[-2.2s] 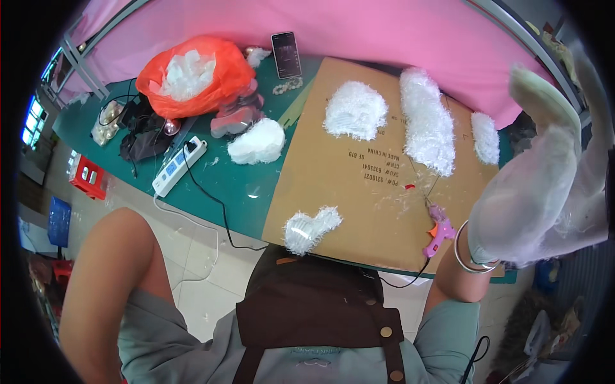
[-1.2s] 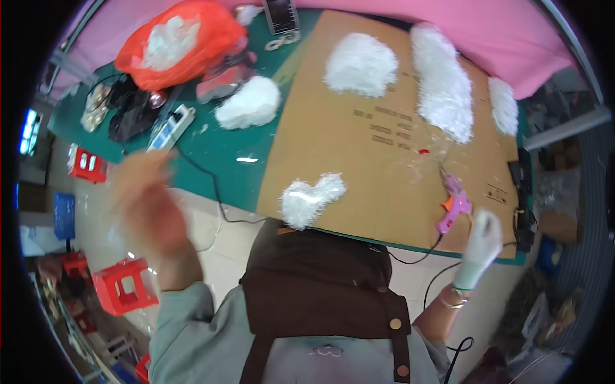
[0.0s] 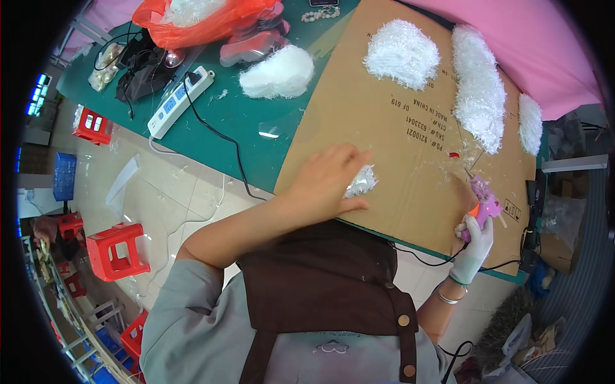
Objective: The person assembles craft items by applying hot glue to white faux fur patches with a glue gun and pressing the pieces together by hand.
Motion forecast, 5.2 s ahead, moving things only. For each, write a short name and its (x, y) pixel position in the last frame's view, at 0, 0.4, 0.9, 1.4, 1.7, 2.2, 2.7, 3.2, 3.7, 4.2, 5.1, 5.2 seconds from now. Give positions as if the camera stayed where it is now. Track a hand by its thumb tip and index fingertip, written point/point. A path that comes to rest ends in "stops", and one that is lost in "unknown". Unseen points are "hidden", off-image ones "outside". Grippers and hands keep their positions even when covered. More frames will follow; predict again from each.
pink hot glue gun: (485, 204) (465, 206) (382, 210) (380, 211) (446, 201) (398, 141) (411, 150) (502, 204) (492, 195) stops
white faux fur patch: (348, 185) (346, 181) (346, 181) (346, 182) (348, 181) (345, 181) (344, 178) (353, 182) (338, 184) (385, 89) (386, 98) (386, 98)
left hand: (358, 190)/(359, 157) (348, 207)/(354, 180) (343, 205)/(351, 185) (342, 204)/(350, 185) (342, 202)/(351, 184) (339, 204)/(351, 185) (340, 205)/(351, 183) (357, 196)/(363, 162) (328, 206)/(325, 166) (379, 89)/(378, 76) (418, 116)/(406, 112) (418, 121)/(405, 117)
right hand: (474, 216)/(473, 215) (455, 220)/(448, 212) (376, 224)/(389, 218) (377, 226)/(390, 224) (416, 219)/(420, 203) (386, 169)/(375, 157) (392, 174)/(383, 159) (488, 213)/(483, 202) (485, 208)/(489, 216) (492, 209)/(504, 211) (448, 142)/(448, 135) (447, 142)/(447, 136)

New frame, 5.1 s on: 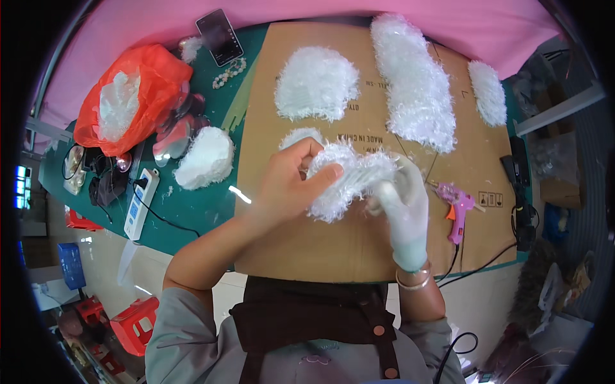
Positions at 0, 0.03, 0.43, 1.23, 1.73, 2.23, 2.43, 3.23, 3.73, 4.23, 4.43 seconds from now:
pink hot glue gun: (459, 204) (459, 204) (459, 204) (459, 204) (459, 205) (444, 234) (378, 262) (350, 259) (426, 263) (449, 247) (442, 249)
white faux fur patch: (348, 177) (350, 184) (352, 225) (331, 248) (328, 246) (321, 246) (324, 246) (325, 246) (326, 247) (339, 244) (342, 244)
left hand: (337, 169)/(324, 168) (338, 175)/(325, 174) (341, 213)/(333, 205) (327, 212)/(326, 214) (319, 210)/(312, 223) (309, 243)/(308, 217) (313, 247)/(320, 219) (315, 247)/(324, 223) (314, 245)/(323, 228) (340, 249)/(348, 220) (344, 250)/(354, 224)
right hand: (381, 182)/(383, 168) (380, 182)/(382, 170) (404, 198)/(384, 204) (371, 222)/(360, 226) (446, 210)/(465, 202) (424, 247)/(431, 226) (367, 280)/(375, 257) (350, 273)/(359, 263) (408, 274)/(409, 255) (436, 257)/(425, 262) (428, 257)/(423, 254)

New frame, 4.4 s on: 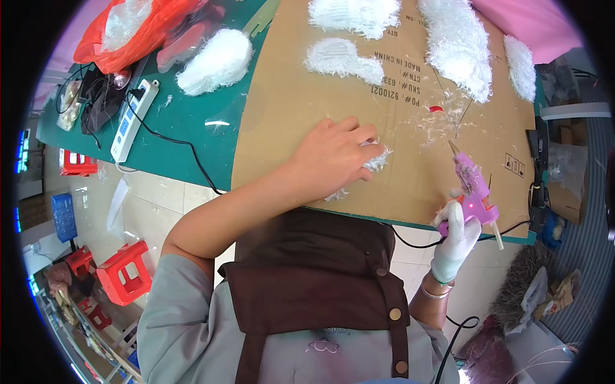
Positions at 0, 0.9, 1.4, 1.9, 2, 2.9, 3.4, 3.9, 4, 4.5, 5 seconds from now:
pink hot glue gun: (474, 193) (474, 180) (474, 176) (473, 168) (471, 170) (482, 175) (455, 185) (401, 166) (399, 162) (397, 158) (427, 174)
white faux fur patch: (365, 165) (341, 159) (348, 165) (347, 60) (340, 60) stops
white faux fur patch: hidden hidden hidden hidden hidden (366, 109) (350, 155) (347, 154) (347, 152) (347, 152) (356, 155)
left hand: (363, 178)/(379, 148) (324, 180)/(323, 129) (330, 175)/(330, 144) (331, 61)/(340, 39) (336, 47)/(344, 21) (349, 102)/(348, 64) (367, 123)/(368, 114) (369, 111)/(365, 109) (370, 111)/(365, 110) (368, 112)/(365, 111) (363, 141)/(370, 118)
right hand: (458, 199)/(450, 197) (456, 190)/(451, 183) (457, 185)/(442, 198) (454, 181)/(449, 172) (452, 183)/(451, 173) (457, 184)/(449, 177) (437, 196)/(440, 184) (389, 184)/(402, 179) (386, 180)/(402, 175) (385, 175)/(402, 174) (409, 191)/(415, 177)

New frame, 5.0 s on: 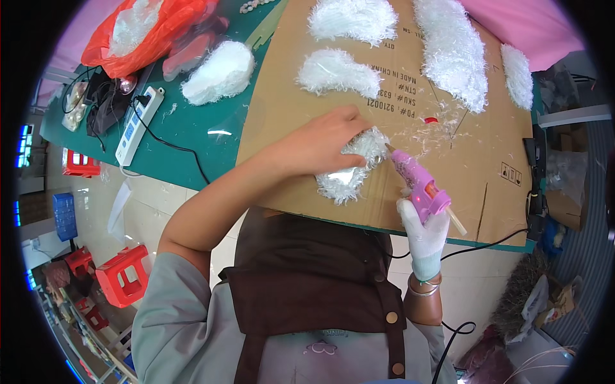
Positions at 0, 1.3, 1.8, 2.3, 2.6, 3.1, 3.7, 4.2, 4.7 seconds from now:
pink hot glue gun: (421, 184) (475, 183) (465, 184) stops
white faux fur patch: (351, 166) (361, 126) (337, 75) stops
white faux fur patch: hidden hidden (361, 14) (373, 50) (368, 123) (367, 144) (360, 151) (355, 152) (363, 159)
left hand: (360, 153)/(367, 130) (336, 137)/(332, 118) (343, 31)/(343, 9) (357, 40)/(357, 37) (352, 107)/(359, 93) (367, 161)/(377, 135) (350, 185)/(360, 154) (339, 200)/(353, 187) (349, 165)/(342, 136)
right hand: (403, 201)/(410, 188) (458, 193)/(449, 192) (450, 192)/(447, 185) (446, 197)/(450, 187) (449, 192)/(448, 183) stops

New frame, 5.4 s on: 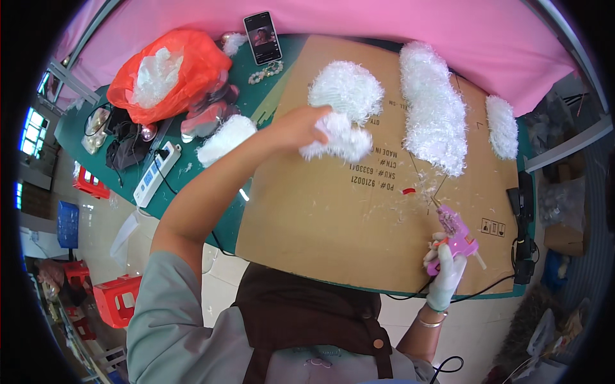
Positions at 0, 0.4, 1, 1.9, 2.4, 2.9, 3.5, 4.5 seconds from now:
pink hot glue gun: (455, 235) (469, 227) (470, 246) (448, 251) (446, 250) (446, 249) (459, 245) (450, 236)
white faux fur patch: hidden hidden (422, 180) (339, 223) (335, 234) (339, 227) (440, 142) hidden
left hand: (321, 144)/(332, 119) (369, 106)/(384, 81) (415, 160)/(411, 150) (358, 197)/(357, 195) (367, 214)/(372, 208) (329, 234)/(314, 205) (423, 146)/(430, 129) (250, 190)/(240, 173)
right hand: (444, 244)/(436, 238) (456, 238)/(447, 236) (447, 258)/(450, 247) (432, 261)/(440, 245) (432, 259)/(438, 247) (431, 259)/(439, 247) (456, 251)/(446, 257) (359, 247)/(366, 235)

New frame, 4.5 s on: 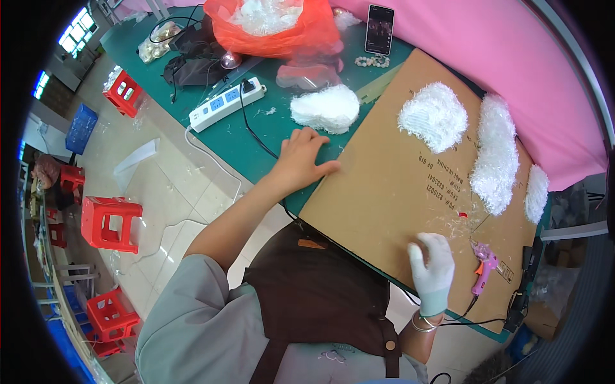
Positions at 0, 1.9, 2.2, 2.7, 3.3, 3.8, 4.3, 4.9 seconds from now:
white faux fur patch: hidden (346, 109) (387, 218) (368, 212) (364, 179) (376, 178) (400, 214) (385, 231)
left hand: (332, 160)/(328, 140) (325, 112)/(332, 107) (375, 233)/(386, 227) (369, 227)/(370, 208) (364, 221)/(373, 199) (351, 166)/(345, 139) (420, 212)/(422, 205) (368, 231)/(367, 220)
right hand: (415, 249)/(424, 240) (393, 138)/(379, 133) (431, 223)/(426, 215) (398, 234)/(407, 224) (410, 187)/(414, 181) (388, 166)/(389, 167) (446, 216)/(436, 197) (415, 239)/(416, 234)

